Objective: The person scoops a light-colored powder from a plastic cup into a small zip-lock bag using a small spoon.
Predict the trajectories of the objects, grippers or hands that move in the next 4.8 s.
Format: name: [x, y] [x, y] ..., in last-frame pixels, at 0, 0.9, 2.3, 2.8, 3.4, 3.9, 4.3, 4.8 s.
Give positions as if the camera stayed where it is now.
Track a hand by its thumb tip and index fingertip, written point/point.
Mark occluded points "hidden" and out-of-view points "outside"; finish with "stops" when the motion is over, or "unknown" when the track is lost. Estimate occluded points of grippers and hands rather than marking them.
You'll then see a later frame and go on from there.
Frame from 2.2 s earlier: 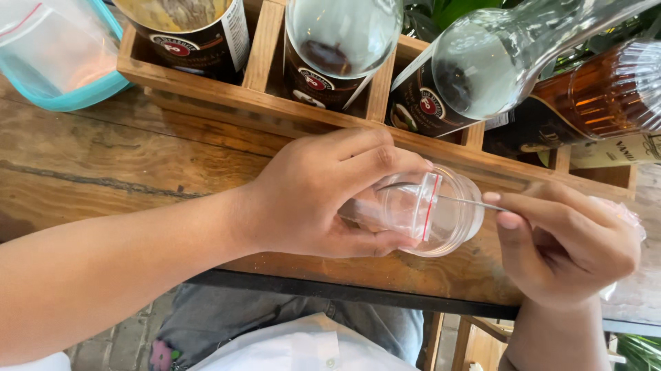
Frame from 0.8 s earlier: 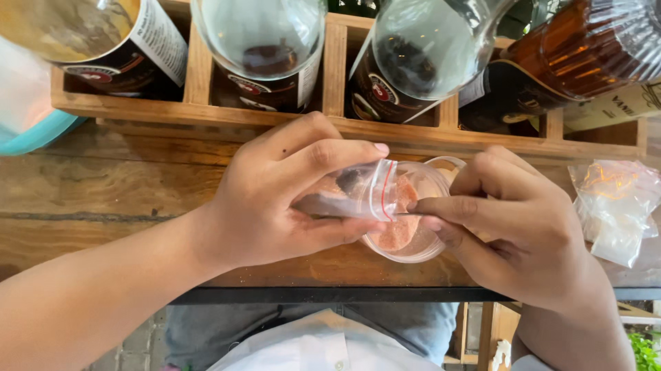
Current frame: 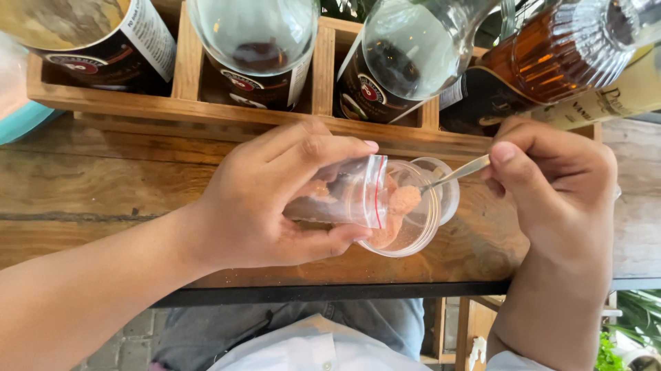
small clear zip-lock bag with red stripe: [341, 194] [347, 207] [355, 212] [357, 213] [353, 210] [350, 207] [353, 212] [342, 204]
small metal spoon: [450, 176] [456, 170] [427, 192] [431, 193] [441, 193] [434, 194] [445, 200] [485, 178]
left hand: [371, 231]/[368, 153] [370, 244]/[370, 170] [380, 245]/[378, 174] [376, 248]/[379, 173] [373, 246]/[373, 171] [373, 241]/[367, 170] [373, 242]/[367, 176] [369, 239]/[368, 167]
right hand: [495, 143]/[488, 176] [511, 139]/[503, 165] [468, 180]/[465, 199] [475, 188]/[470, 195] [472, 193]/[465, 178] [481, 201]/[472, 187] [491, 201]/[480, 188] [587, 205]/[550, 186]

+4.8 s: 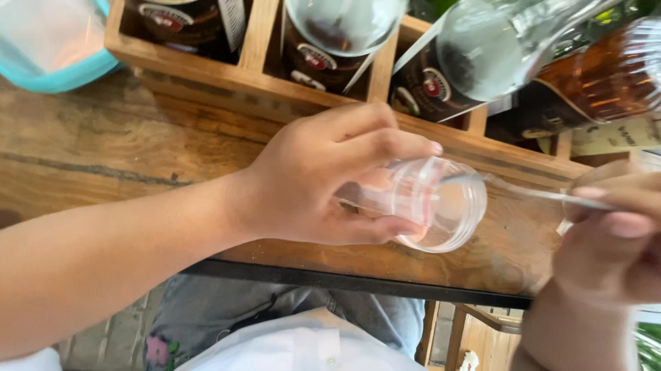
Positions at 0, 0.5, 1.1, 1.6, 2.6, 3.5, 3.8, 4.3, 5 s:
small clear zip-lock bag with red stripe: [395, 193] [386, 197] [391, 200] [391, 177] [382, 167] [387, 167] [387, 167] [387, 174] [397, 186]
small metal spoon: [522, 190] [476, 201] [435, 168] [440, 197] [484, 172] [483, 171] [477, 172] [484, 173] [462, 189]
left hand: [416, 230]/[429, 159] [409, 246]/[427, 167] [410, 243]/[421, 167] [412, 226]/[426, 136] [409, 217]/[410, 132] [414, 213]/[417, 131] [413, 212]/[416, 130] [412, 214]/[418, 136] [415, 222]/[420, 144]
right hand: [630, 226]/[586, 206] [504, 214]/[509, 208] [463, 173]/[456, 170] [463, 200]/[468, 210] [546, 145]/[525, 171] [546, 144]/[527, 170] [539, 147]/[520, 176] [557, 149]/[538, 173] [501, 189]/[488, 205]

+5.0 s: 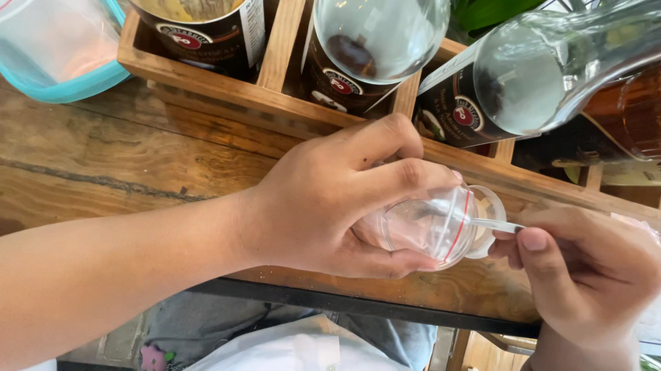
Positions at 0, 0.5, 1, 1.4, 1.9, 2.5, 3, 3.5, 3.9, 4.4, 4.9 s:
small clear zip-lock bag with red stripe: [418, 224] [423, 227] [423, 229] [425, 231] [404, 207] [405, 210] [403, 211] [407, 206] [406, 207] stops
small metal spoon: [483, 223] [492, 234] [483, 233] [486, 253] [566, 245] [452, 250] [495, 220] [504, 204] stops
left hand: [435, 263]/[447, 182] [437, 269]/[449, 186] [435, 272]/[450, 189] [435, 276]/[454, 192] [418, 264]/[438, 164] [430, 260]/[436, 171] [425, 263]/[444, 170] [427, 253]/[442, 169] [428, 253]/[441, 170] stops
right hand: [527, 228]/[510, 241] [526, 245]/[519, 226] [530, 253]/[520, 229] [516, 265]/[516, 239] [614, 289]/[594, 284] [473, 262]/[464, 246] [563, 200]/[544, 221] [583, 189]/[559, 221] [581, 188]/[558, 214] [579, 190]/[555, 215] [581, 187]/[558, 211]

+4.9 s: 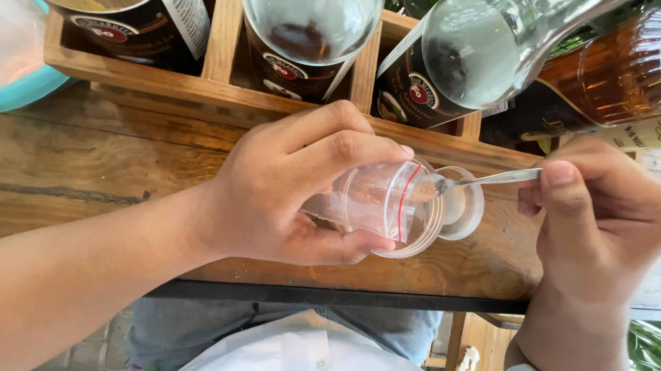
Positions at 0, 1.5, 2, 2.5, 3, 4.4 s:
small clear zip-lock bag with red stripe: [367, 199] [365, 211] [372, 215] [378, 218] stops
small metal spoon: [477, 180] [471, 186] [431, 212] [441, 195] [438, 204] [441, 207]
left hand: [391, 244]/[403, 157] [399, 282]/[403, 173] [400, 288]/[407, 170] [384, 276]/[416, 180] [392, 271]/[415, 174] [401, 268]/[409, 177]
right hand: [554, 160]/[534, 186] [543, 161]/[527, 182] [476, 223]/[461, 234] [473, 200]/[471, 208] [483, 213]/[474, 199] [495, 227]/[486, 201]

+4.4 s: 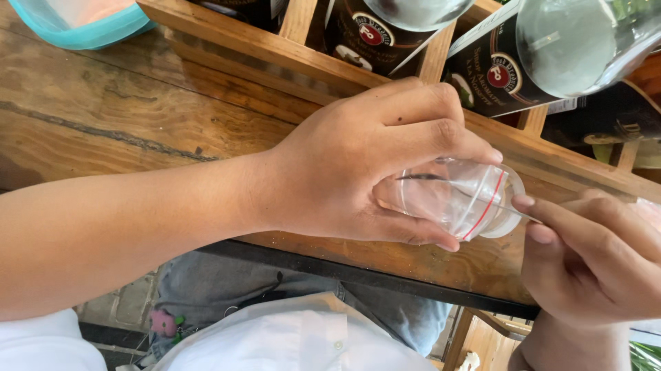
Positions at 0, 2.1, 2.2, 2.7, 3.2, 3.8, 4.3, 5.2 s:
small clear zip-lock bag with red stripe: [449, 196] [456, 158] [454, 155] [441, 183] stops
small metal spoon: [491, 202] [497, 163] [487, 166] [490, 202] [502, 196] [495, 189] [483, 215] [521, 185]
left hand: [465, 250]/[489, 160] [473, 244]/[497, 107] [473, 240]/[499, 111] [454, 253]/[483, 148] [455, 237]/[476, 137] [459, 238]/[479, 140] [462, 237]/[475, 141] [458, 256]/[475, 143]
right hand: [551, 227]/[541, 201] [535, 193]/[545, 186] [497, 177]/[504, 176] [527, 207]/[500, 201] [537, 201]/[535, 199] [532, 203]/[527, 201] [522, 215]/[519, 232] [606, 151]/[579, 188]

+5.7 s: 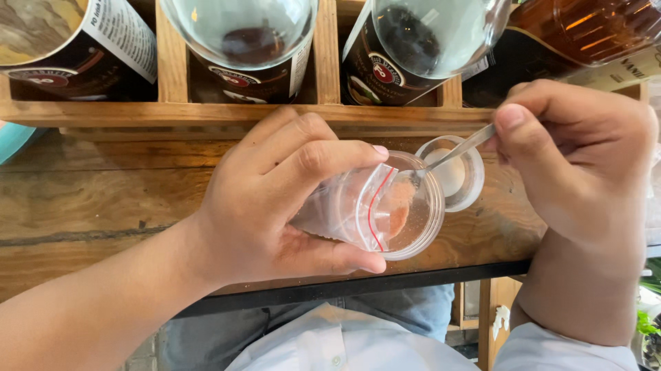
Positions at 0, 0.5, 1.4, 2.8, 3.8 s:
small metal spoon: [446, 158] [457, 161] [465, 152] [438, 178] [455, 176]
left hand: [384, 273]/[376, 158] [389, 271]/[383, 161] [395, 258]/[380, 161] [389, 273]/[372, 169] [385, 270]/[362, 168]
right hand: [511, 106]/[501, 137] [519, 103]/[508, 140] [533, 98]/[514, 125] [483, 172]/[478, 186] [524, 176]/[509, 155]

